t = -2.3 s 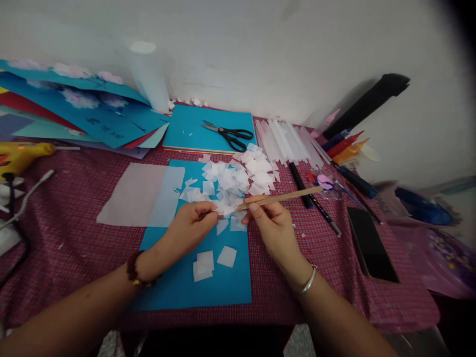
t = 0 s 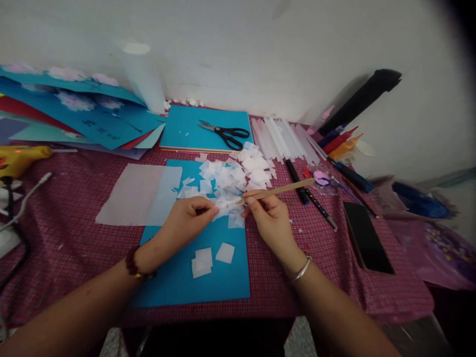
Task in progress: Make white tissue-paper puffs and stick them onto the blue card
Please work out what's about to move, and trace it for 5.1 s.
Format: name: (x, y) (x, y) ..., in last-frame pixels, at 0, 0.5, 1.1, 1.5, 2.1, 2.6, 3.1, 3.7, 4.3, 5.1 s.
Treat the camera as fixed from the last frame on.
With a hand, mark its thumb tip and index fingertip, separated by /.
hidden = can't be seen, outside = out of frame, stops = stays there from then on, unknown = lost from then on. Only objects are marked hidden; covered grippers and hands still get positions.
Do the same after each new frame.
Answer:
flat wooden stick: (277, 190) (277, 187) (268, 189) (271, 188) (269, 194) (264, 196) (266, 193) (277, 188) (269, 198) (268, 197)
small white tissue square stack: (222, 206) (204, 198) hidden hidden hidden hidden hidden hidden hidden hidden
small white tissue square stack: (225, 253) (225, 253) (225, 253) (226, 255) (222, 217) (222, 214) (221, 209) (214, 210) (220, 215) (222, 219)
left hand: (217, 209)/(214, 220) (200, 197)/(200, 194) (223, 248)/(226, 250) (228, 249)/(225, 254) (222, 213)/(216, 218) (215, 216)/(221, 222) (212, 222)/(221, 225) (212, 207)/(212, 210) (220, 213)/(218, 219) (219, 216)/(221, 221)
right hand: (248, 198)/(243, 196) (252, 196)/(247, 195) (243, 205)/(239, 206) (245, 206)/(240, 207) (242, 210)/(236, 210) (242, 204)/(237, 205) (245, 200)/(240, 199) (258, 193)/(252, 192) (239, 210)/(234, 209) (242, 207)/(237, 206)

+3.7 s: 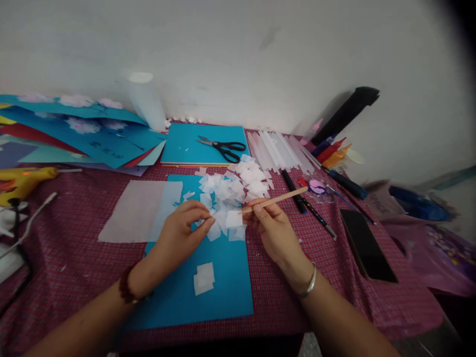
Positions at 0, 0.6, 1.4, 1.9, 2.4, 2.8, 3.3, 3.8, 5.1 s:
flat wooden stick: (274, 200) (266, 210) (265, 210) (267, 209) (261, 211) (258, 210) (259, 210) (266, 203) (266, 201)
small white tissue square stack: (214, 224) (221, 228) (222, 232) (222, 235) (222, 235) (223, 234) (225, 232) (219, 226) hidden
left hand: (212, 220)/(213, 224) (220, 227)/(218, 233) (220, 230)/(222, 234) (221, 232)/(221, 238) (222, 232)/(223, 236) (218, 231)/(213, 230) (221, 233)/(225, 241) (211, 229)/(213, 238) (201, 295)/(209, 290)
right hand: (255, 206)/(250, 205) (239, 223)/(234, 223) (241, 221)/(236, 219) (242, 221)/(237, 219) (236, 225)/(231, 225) (237, 222)/(232, 221) (236, 225)/(231, 223) (246, 209)/(242, 209) (243, 214)/(240, 212)

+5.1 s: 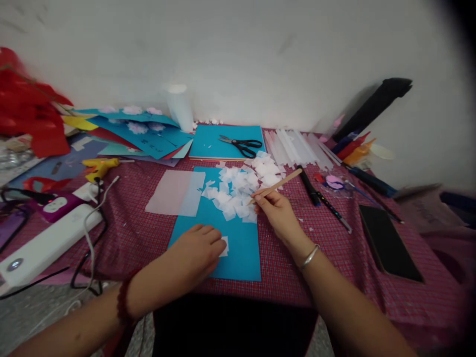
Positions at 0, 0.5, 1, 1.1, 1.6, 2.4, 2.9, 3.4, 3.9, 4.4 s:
flat wooden stick: (277, 185) (274, 187) (267, 190) (268, 190) (278, 187) (257, 190) (263, 189) (261, 194) stops
small white tissue square stack: (222, 246) (222, 233) (224, 227) (226, 221) (227, 201) (223, 202) (227, 207) stops
left hand: (218, 254)/(224, 253) (222, 231)/(221, 234) (227, 230)/(221, 227) (227, 224)/(221, 223) (228, 203)/(226, 207) (225, 201)/(223, 199) (229, 210)/(231, 195) (233, 209)/(227, 199) (229, 200)/(227, 208) (231, 207)/(226, 207)
right hand: (255, 195)/(253, 195) (253, 198)/(251, 197) (247, 204)/(244, 204) (247, 204)/(244, 202) (253, 197)/(251, 194) (239, 200)/(239, 195) (242, 200)/(242, 197) (239, 204)/(238, 198) stops

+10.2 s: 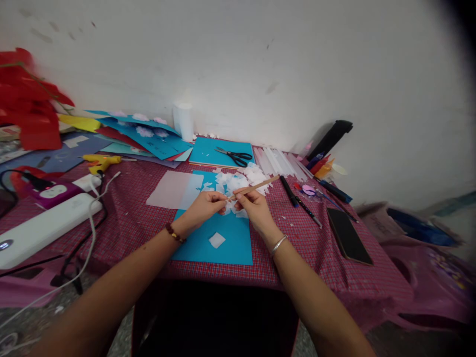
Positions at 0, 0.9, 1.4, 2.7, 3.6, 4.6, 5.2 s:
left hand: (227, 204)/(230, 205) (229, 202)/(228, 204) (227, 203)/(226, 203) (227, 201)/(230, 201) (228, 201)/(230, 204) (226, 202)/(229, 189) (227, 192)/(229, 203)

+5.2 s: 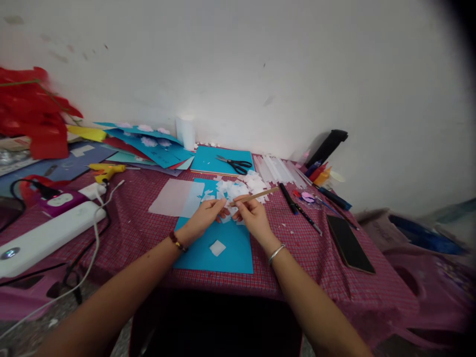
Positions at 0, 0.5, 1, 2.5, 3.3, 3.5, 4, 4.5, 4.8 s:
flat wooden stick: (251, 197) (262, 193) (269, 192) (254, 194) (254, 194) (253, 194) (253, 194) (256, 199) (259, 204)
small white tissue square stack: (229, 207) (224, 208) (222, 205) (220, 198) hidden hidden hidden hidden hidden
small white tissue square stack: (217, 248) (217, 248) (217, 248) (217, 248) (219, 244) (219, 234) (230, 206) stops
left hand: (227, 200)/(229, 210) (223, 206)/(223, 212) (221, 204)/(221, 209) (220, 196)/(222, 206) (210, 254)/(214, 255) (217, 235)/(216, 241) (226, 208)/(226, 210) (229, 204)/(226, 205) (231, 207)/(226, 207)
right hand: (236, 201)/(235, 200) (246, 195)/(245, 195) (252, 192)/(252, 192) (240, 200)/(239, 199) (238, 201)/(236, 200) (238, 201)/(236, 201) (237, 201)/(232, 203) (234, 204)/(237, 208) (230, 209)/(233, 212)

